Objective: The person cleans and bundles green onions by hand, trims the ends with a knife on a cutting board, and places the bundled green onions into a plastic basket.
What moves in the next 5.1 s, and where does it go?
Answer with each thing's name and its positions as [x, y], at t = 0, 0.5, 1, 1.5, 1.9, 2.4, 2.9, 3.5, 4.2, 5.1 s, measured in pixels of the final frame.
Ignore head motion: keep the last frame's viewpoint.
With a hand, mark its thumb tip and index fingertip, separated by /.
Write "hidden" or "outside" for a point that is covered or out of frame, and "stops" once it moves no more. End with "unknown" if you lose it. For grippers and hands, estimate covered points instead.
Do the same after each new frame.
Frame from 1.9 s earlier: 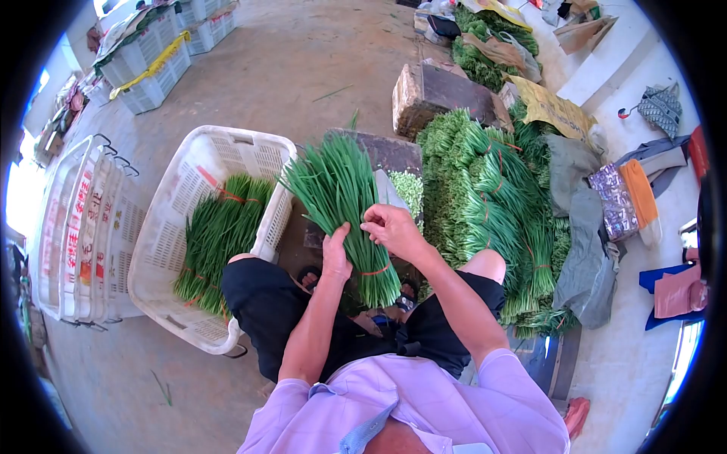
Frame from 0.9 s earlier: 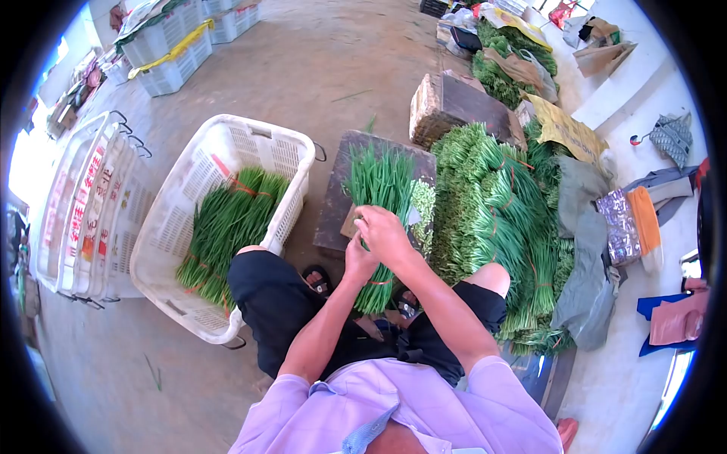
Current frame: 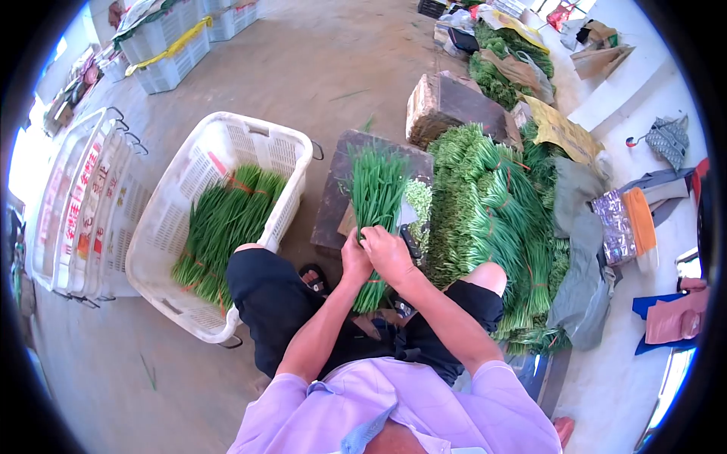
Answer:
bundle of green onions tied with a red band: [375, 224] [353, 219] [366, 225] [374, 228] [365, 224] [371, 225] [381, 224] [386, 230] [394, 236] [382, 227]
left hand: [377, 239]/[369, 230] [357, 223]/[354, 214] [353, 225]/[362, 218] [361, 228]/[372, 222] [352, 221]/[366, 216] [369, 232]/[361, 220] [366, 232]/[367, 223] [376, 240]/[379, 234] [387, 248]/[391, 243] [367, 236]/[365, 227]
right hand: [364, 243]/[367, 240] [404, 266]/[402, 260] [411, 215]/[418, 205] [399, 209]/[398, 209] [420, 236]/[417, 238] [376, 243]/[388, 227] [397, 239]/[400, 233] [418, 193]/[414, 185] [421, 175]/[420, 176] [392, 227]/[391, 223]

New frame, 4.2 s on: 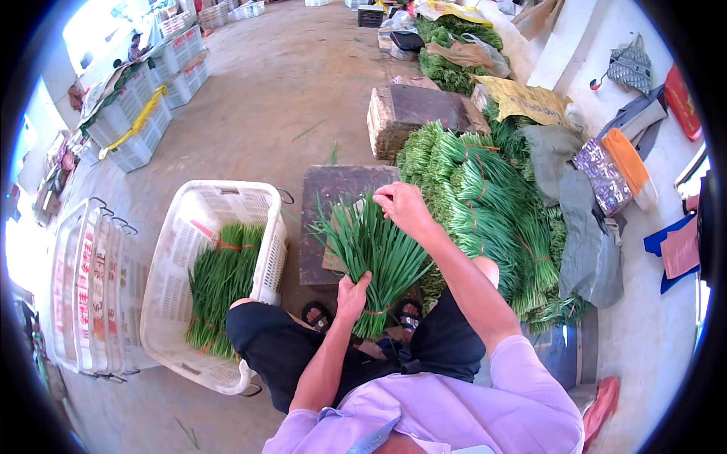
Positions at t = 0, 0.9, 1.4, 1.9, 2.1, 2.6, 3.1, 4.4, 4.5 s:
bundle of green onions tied with a red band: [371, 260] [359, 254] [355, 255] [350, 253] [351, 253] [349, 255] [333, 255] [325, 261] [328, 261]
left hand: [368, 273]/[370, 266] [346, 266]/[342, 258] [348, 267]/[344, 258] [343, 265]/[338, 258] [344, 264]/[341, 259] [344, 266]/[341, 259] [330, 264]/[328, 258] [314, 272]/[309, 263] [322, 272]/[317, 263]
right hand: [375, 196]/[377, 197] [361, 253]/[360, 250] [357, 246]/[358, 243] [377, 228]/[372, 234] [349, 251]/[346, 248] [348, 254]/[347, 246] [345, 269]/[342, 263] [349, 275]/[347, 272] [339, 272]/[338, 268]

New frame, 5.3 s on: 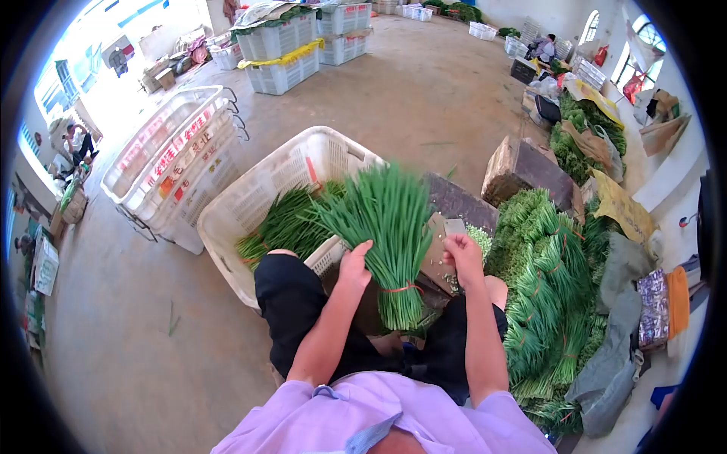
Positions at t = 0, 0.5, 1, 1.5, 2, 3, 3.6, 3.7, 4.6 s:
bundle of green onions tied with a red band: [387, 242] [376, 249] [388, 248] [389, 242] [395, 248] [401, 255] [405, 256] stops
left hand: [367, 240]/[370, 234] [363, 250]/[368, 246] [377, 249]/[374, 242] [381, 255]/[379, 246] [387, 261]/[384, 249] [395, 265]/[393, 255] [398, 265]/[396, 256] stops
right hand: [436, 246]/[434, 245] [394, 251]/[394, 247] [403, 247]/[401, 243] [412, 258]/[415, 251] [436, 217]/[436, 212] [400, 226]/[399, 221] [404, 220]/[403, 216] [402, 225]/[401, 220] [399, 234]/[401, 231]

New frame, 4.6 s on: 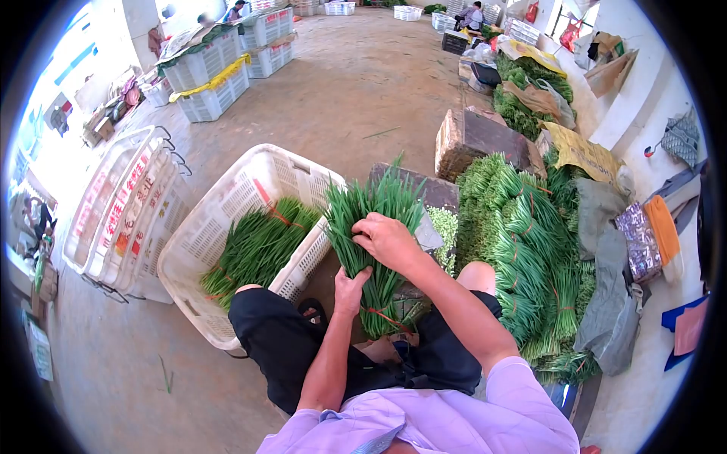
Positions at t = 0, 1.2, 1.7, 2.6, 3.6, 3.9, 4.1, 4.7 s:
bundle of green onions tied with a red band: [376, 255] [347, 262] [351, 263] [353, 252] [365, 256] stops
left hand: [369, 269]/[364, 260] [337, 260]/[347, 252] [333, 259]/[351, 248] [336, 258]/[341, 252] [356, 262]/[360, 261] stops
right hand: [358, 237]/[359, 233] [388, 282]/[394, 285] [354, 273]/[364, 253] [358, 261]/[368, 243] [338, 232]/[335, 226] [340, 233]/[337, 225] [340, 234]/[338, 226] [345, 241]/[344, 240]

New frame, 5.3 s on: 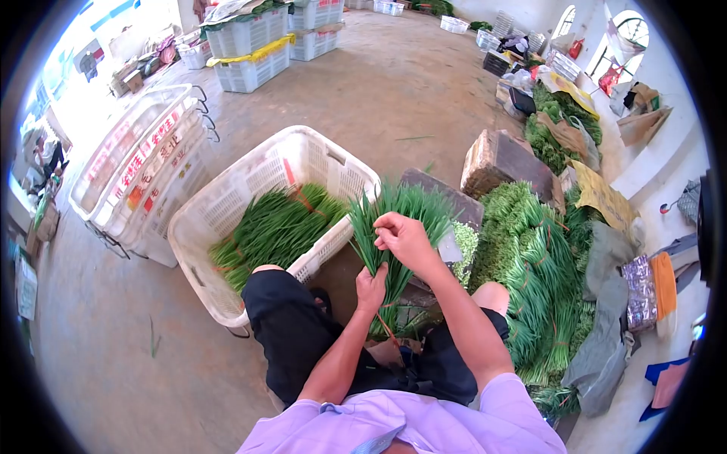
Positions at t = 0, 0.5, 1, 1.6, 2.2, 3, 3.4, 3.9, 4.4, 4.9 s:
left hand: [384, 263]/[385, 268] [384, 264]/[387, 265] [389, 265]/[386, 258] [370, 258]/[376, 253] [371, 259]/[367, 250] [377, 259]/[374, 248] [385, 265]/[382, 254] [389, 268]/[385, 257] [392, 270]/[389, 259] [395, 272]/[393, 262]
right hand: [381, 229]/[377, 228] [381, 231]/[376, 221] [385, 234]/[382, 228] [413, 275]/[420, 258] [407, 250]/[413, 238] [424, 238]/[437, 224] [378, 252]/[375, 243] [381, 255]/[380, 249] [386, 243]/[382, 240] [386, 244]/[385, 241]

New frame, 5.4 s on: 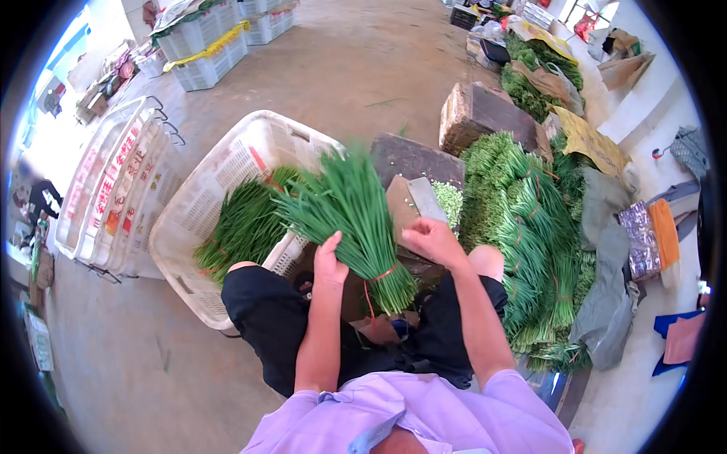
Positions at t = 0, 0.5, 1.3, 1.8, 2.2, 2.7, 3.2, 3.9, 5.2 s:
left hand: [340, 233]/[344, 220] [340, 236]/[339, 224] [350, 238]/[348, 227] [342, 236]/[341, 223] [342, 234]/[348, 223] [349, 241]/[345, 229] [354, 242]/[350, 230] [363, 244]/[354, 231] [369, 246]/[357, 234]
right hand: [400, 239]/[402, 238] [392, 232]/[397, 222] [366, 244]/[364, 237] [415, 227]/[413, 226] [376, 244]/[387, 229] [367, 260]/[383, 230] [383, 231]/[382, 229] [378, 221]/[375, 215] [386, 218]/[385, 204]

